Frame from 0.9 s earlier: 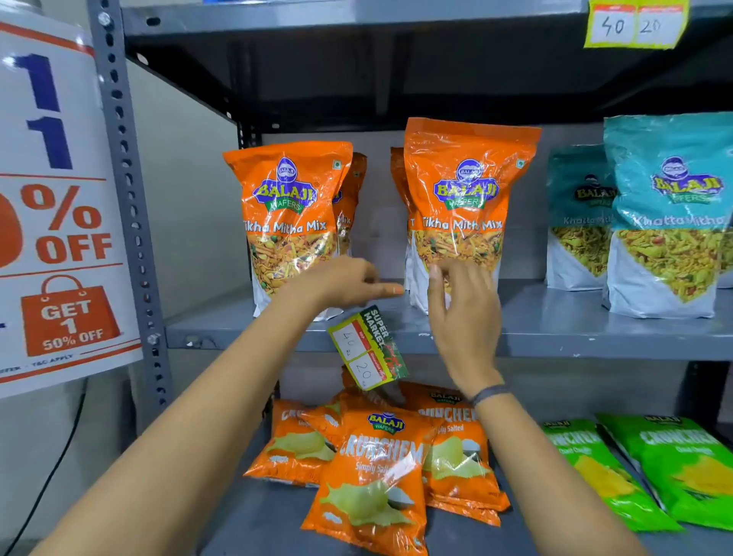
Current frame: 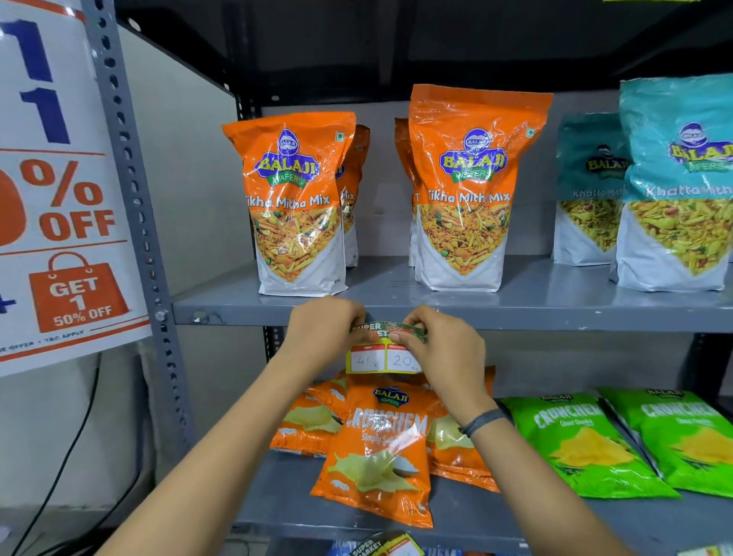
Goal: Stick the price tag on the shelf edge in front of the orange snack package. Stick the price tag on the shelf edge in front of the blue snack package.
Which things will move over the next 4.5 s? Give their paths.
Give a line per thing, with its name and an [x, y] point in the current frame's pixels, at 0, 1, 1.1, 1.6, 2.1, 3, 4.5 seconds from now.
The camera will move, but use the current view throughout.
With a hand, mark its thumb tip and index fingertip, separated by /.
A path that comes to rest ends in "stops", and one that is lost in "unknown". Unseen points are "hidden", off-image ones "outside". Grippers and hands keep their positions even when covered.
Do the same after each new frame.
yellow supermarket price tag: [385, 349] [393, 334] [401, 333] [374, 336] stops
yellow supermarket price tag: [708, 551] [708, 551] [708, 551] [708, 551] [708, 551] [708, 551] outside
left hand: [376, 328]/[350, 328] [378, 308]/[351, 297] [386, 311]/[370, 299] outside outside outside outside/[703, 533]
right hand: [390, 330]/[407, 327] [398, 310]/[418, 318] [420, 311]/[440, 324] outside outside outside outside

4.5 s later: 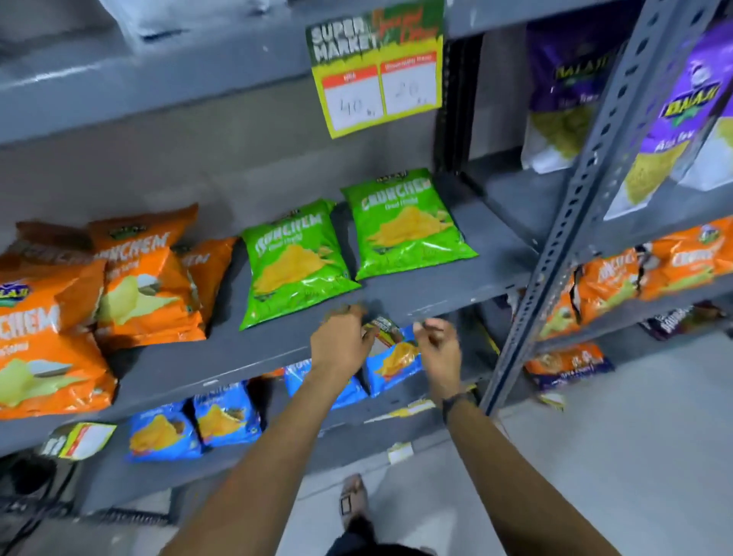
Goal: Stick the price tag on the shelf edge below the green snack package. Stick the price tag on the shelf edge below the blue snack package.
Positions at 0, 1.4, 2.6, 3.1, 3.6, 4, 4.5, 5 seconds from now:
yellow supermarket price tag: [386, 334] [389, 347] [402, 335] stops
yellow supermarket price tag: [78, 440] [78, 440] [78, 440] [78, 440] [63, 459] [50, 463] [65, 453] [61, 441]
left hand: [376, 326]/[363, 315] [353, 353]/[356, 357] [270, 355]/[254, 372] [50, 465]/[41, 469] [38, 464]/[10, 485] [23, 459]/[3, 475] [43, 455]/[22, 476] [29, 446]/[16, 462]
right hand: [417, 329]/[423, 328] [408, 351]/[415, 344] [329, 351]/[334, 349] [75, 429]/[85, 412] [64, 414]/[72, 418] [80, 433]/[85, 434] [114, 459]/[99, 458] [89, 424]/[96, 425]

